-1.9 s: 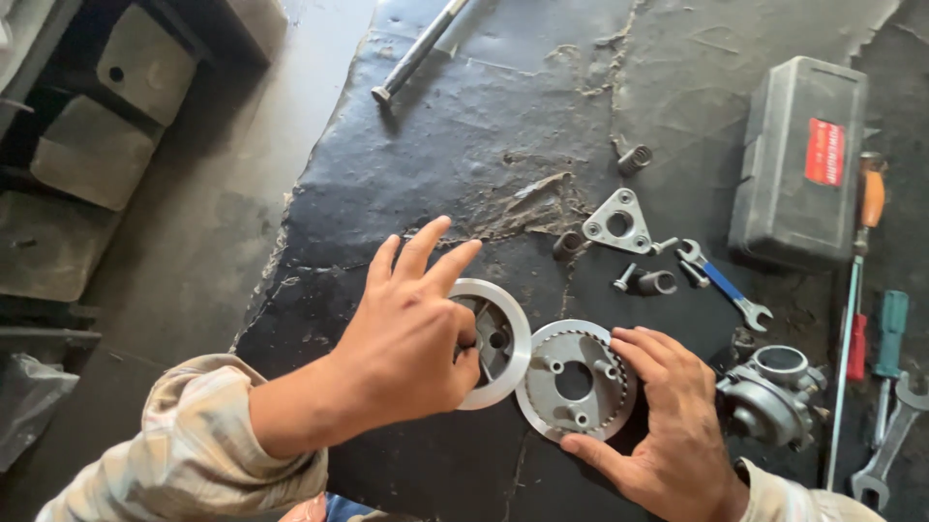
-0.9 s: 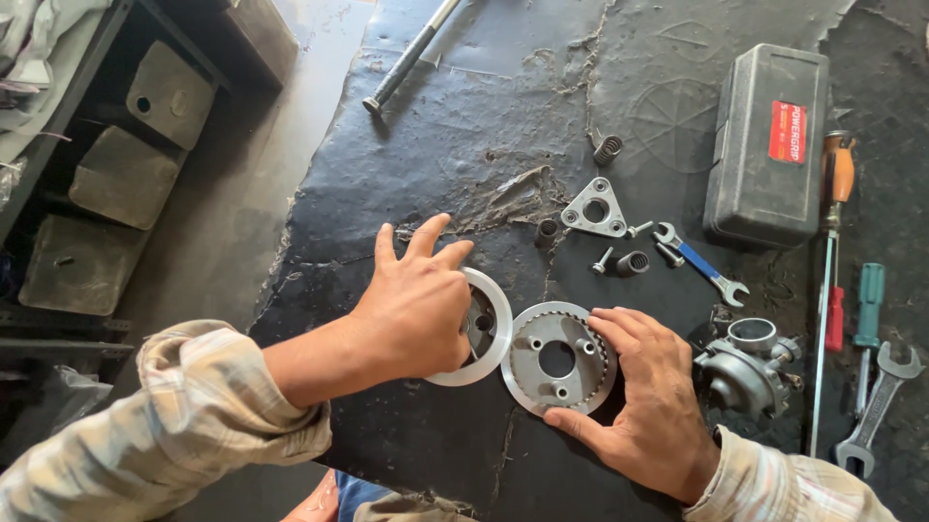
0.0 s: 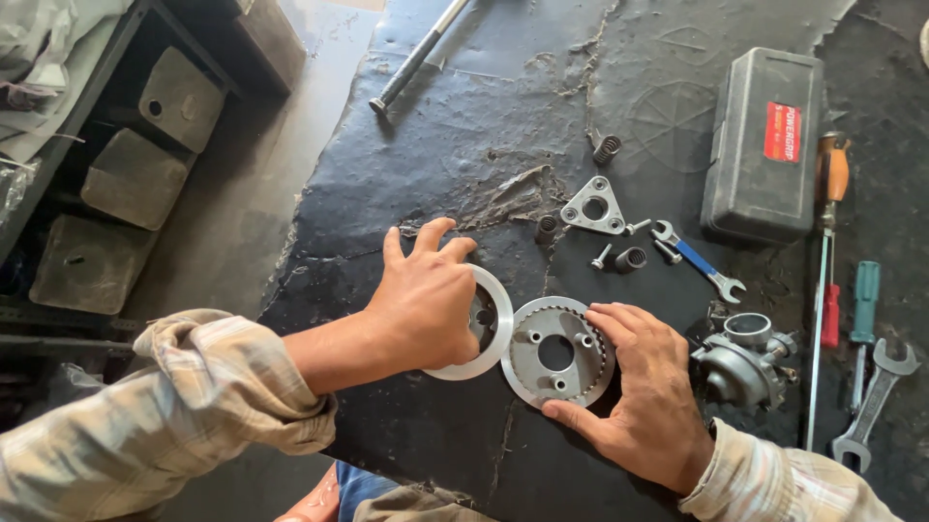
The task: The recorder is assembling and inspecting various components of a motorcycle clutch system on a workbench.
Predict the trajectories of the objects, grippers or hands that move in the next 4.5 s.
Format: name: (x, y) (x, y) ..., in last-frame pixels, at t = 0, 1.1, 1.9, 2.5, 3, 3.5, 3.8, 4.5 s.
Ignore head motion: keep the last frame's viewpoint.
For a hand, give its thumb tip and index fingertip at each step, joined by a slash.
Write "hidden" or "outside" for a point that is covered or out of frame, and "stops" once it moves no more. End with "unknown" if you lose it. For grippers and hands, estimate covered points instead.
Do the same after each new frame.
thin brass-colored washer: hidden (487, 241) (504, 265) (499, 274) hidden hidden hidden (457, 326)
left hand: (449, 338)/(446, 305) (462, 238)/(462, 245) (481, 257)/(482, 274) (479, 265)/(472, 283) (429, 304)/(426, 300) (436, 322)/(421, 323) (424, 332)/(420, 324) (459, 337)/(474, 215)
right hand: (551, 409)/(593, 310) (555, 421)/(594, 321) (558, 416)/(613, 320) (568, 418)/(620, 324) (579, 409)/(622, 323) stops

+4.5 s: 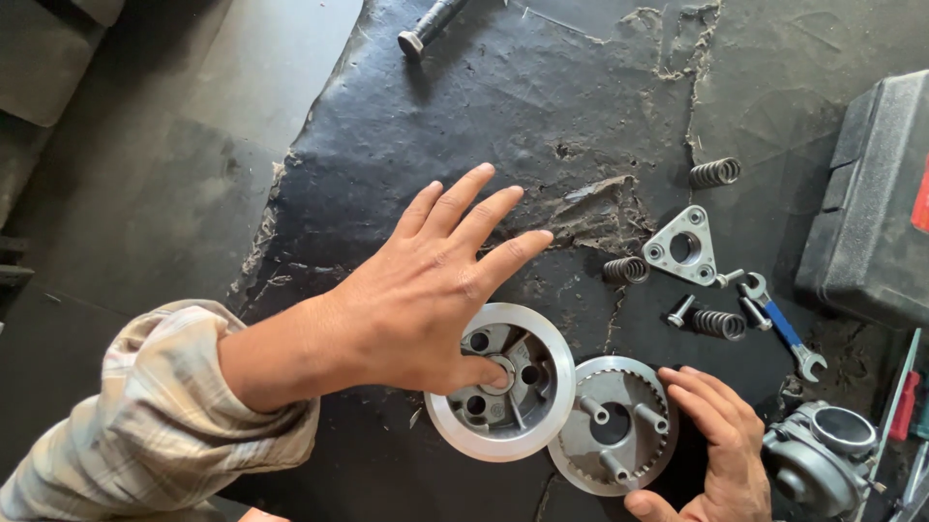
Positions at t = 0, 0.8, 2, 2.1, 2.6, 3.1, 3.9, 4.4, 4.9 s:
left hand: (492, 383)/(539, 231) (493, 378)/(537, 226) (491, 390)/(557, 231) (489, 392)/(564, 232) (489, 394)/(575, 233) (483, 393)/(682, 247) (479, 392)/(665, 243) (500, 404)/(538, 226) (502, 370)/(514, 322)

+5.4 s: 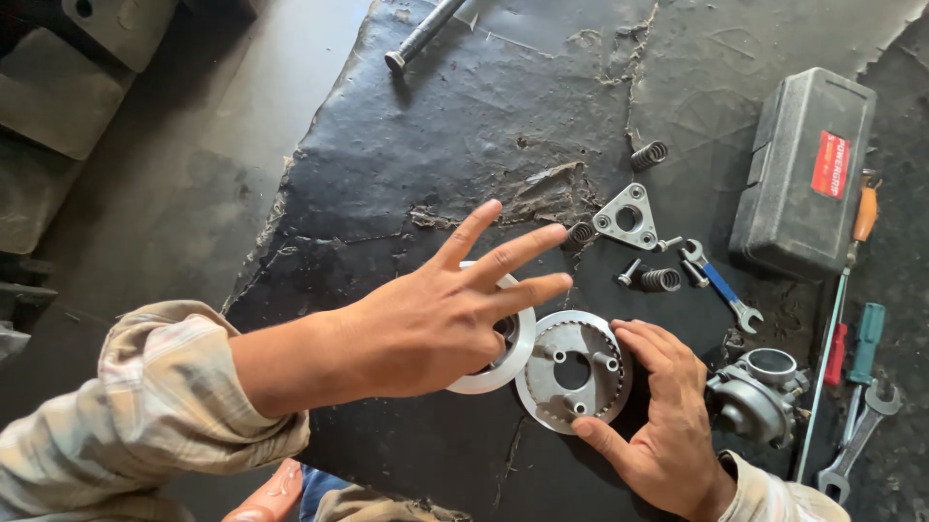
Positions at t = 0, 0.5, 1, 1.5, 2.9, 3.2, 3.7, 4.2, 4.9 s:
silver splined clutch hub: (473, 329) (473, 329) (473, 329) (473, 329) (479, 311) (479, 305) (487, 304) (497, 315) (497, 321)
left hand: (466, 360)/(453, 357) (470, 341)/(469, 335) (399, 208)/(376, 109) (210, 358)/(235, 316) (419, 223)/(540, 272) (406, 219)/(528, 286) (415, 230)/(520, 301) (433, 246)/(521, 312) (467, 272)/(499, 297)
right hand: (573, 421)/(624, 330) (573, 422)/(623, 331) (574, 419)/(626, 331) (574, 429)/(628, 335) (550, 421)/(612, 321) (595, 379)/(615, 331) (558, 417)/(617, 330) (612, 374)/(621, 333) (621, 379)/(623, 332)

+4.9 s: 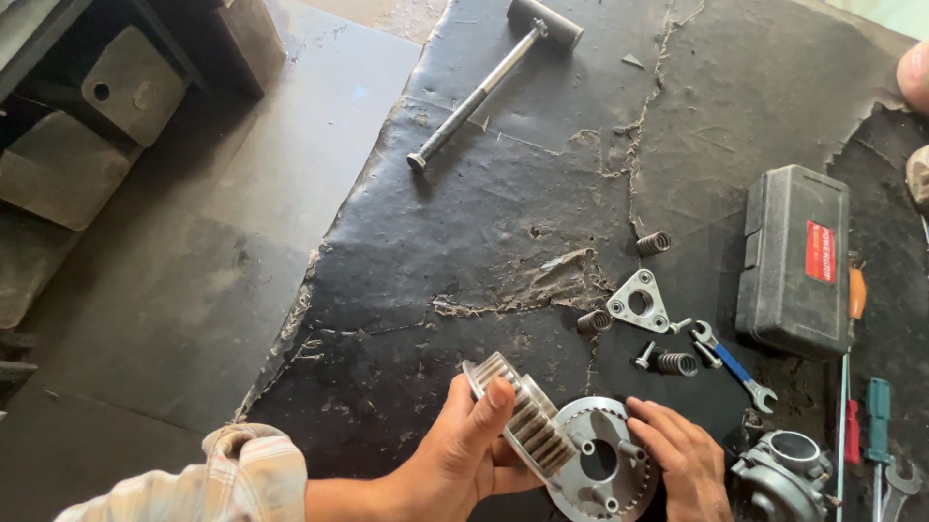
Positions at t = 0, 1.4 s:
silver splined clutch hub: (520, 416) (600, 479)
left hand: (495, 376)/(516, 385) (554, 482)/(596, 468)
right hand: (643, 468)/(640, 418) (619, 507)/(709, 459)

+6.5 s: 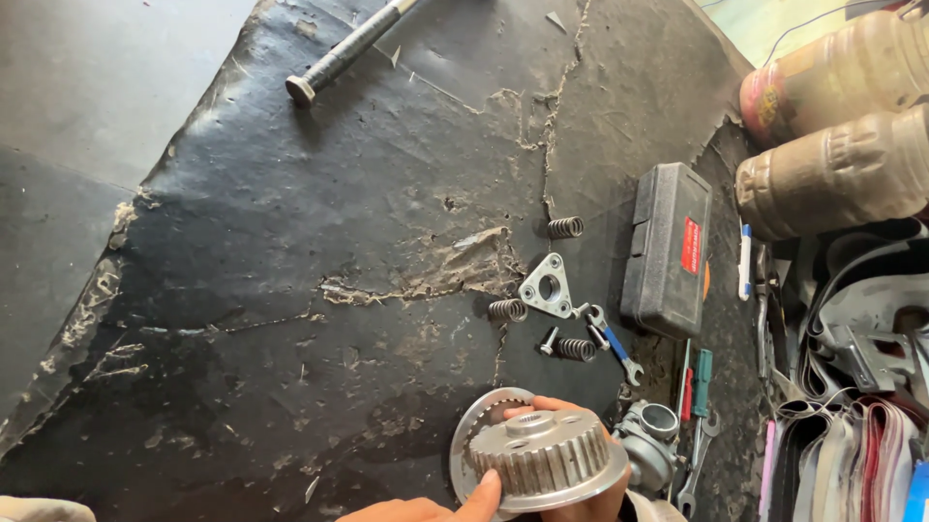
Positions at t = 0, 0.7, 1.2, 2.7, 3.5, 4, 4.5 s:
silver splined clutch hub: (543, 460) (550, 467) (545, 471) (548, 492) (539, 511) (533, 520) (523, 519)
left hand: (470, 505)/outside (460, 503)/(477, 457) (455, 507)/(465, 444) outside/(486, 430) outside/(491, 481) outside/(487, 491) outside/(480, 493)
right hand: (620, 432)/(543, 403) (559, 466)/(568, 426) (545, 487)/(584, 442) (545, 483)/(541, 433) (530, 484)/(540, 442) (532, 494)/(540, 451) outside/(544, 470)

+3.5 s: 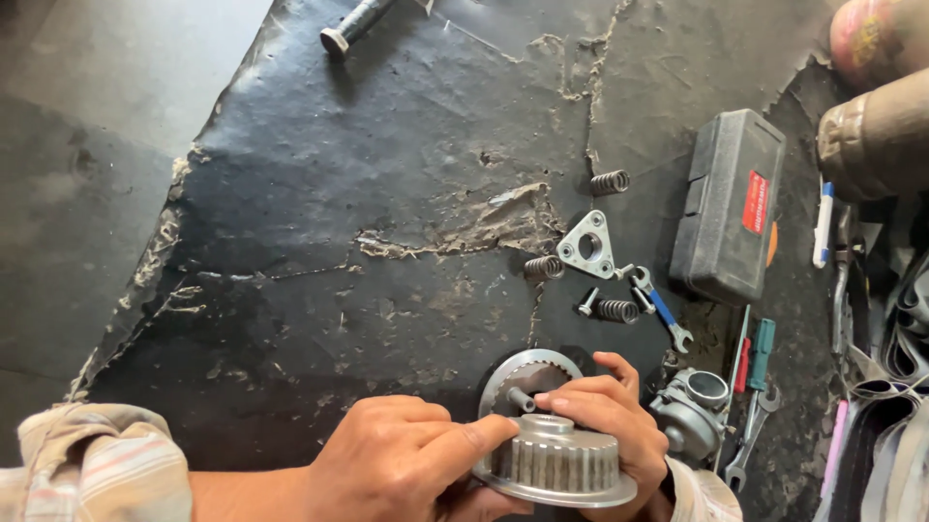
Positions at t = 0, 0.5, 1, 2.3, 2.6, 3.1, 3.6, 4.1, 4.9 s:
silver splined clutch hub: (555, 461) (547, 469) (536, 467) (513, 474) (511, 472) (507, 472) (500, 479) (509, 472) (489, 489)
left hand: (517, 508)/(504, 427) (486, 497)/(500, 436) (488, 494)/(493, 438) (475, 495)/(501, 446) (513, 520)/(504, 455) (503, 510)/(466, 451) outside/(447, 473) (490, 520)/(486, 456) (466, 511)/(437, 474)
right hand: (549, 438)/(561, 397) (549, 446)/(560, 404) (596, 493)/(564, 424) (543, 501)/(547, 427) (523, 487)/(541, 428) (540, 507)/(547, 443) (525, 490)/(533, 437) (542, 498)/(540, 452) (532, 521)/(538, 446)

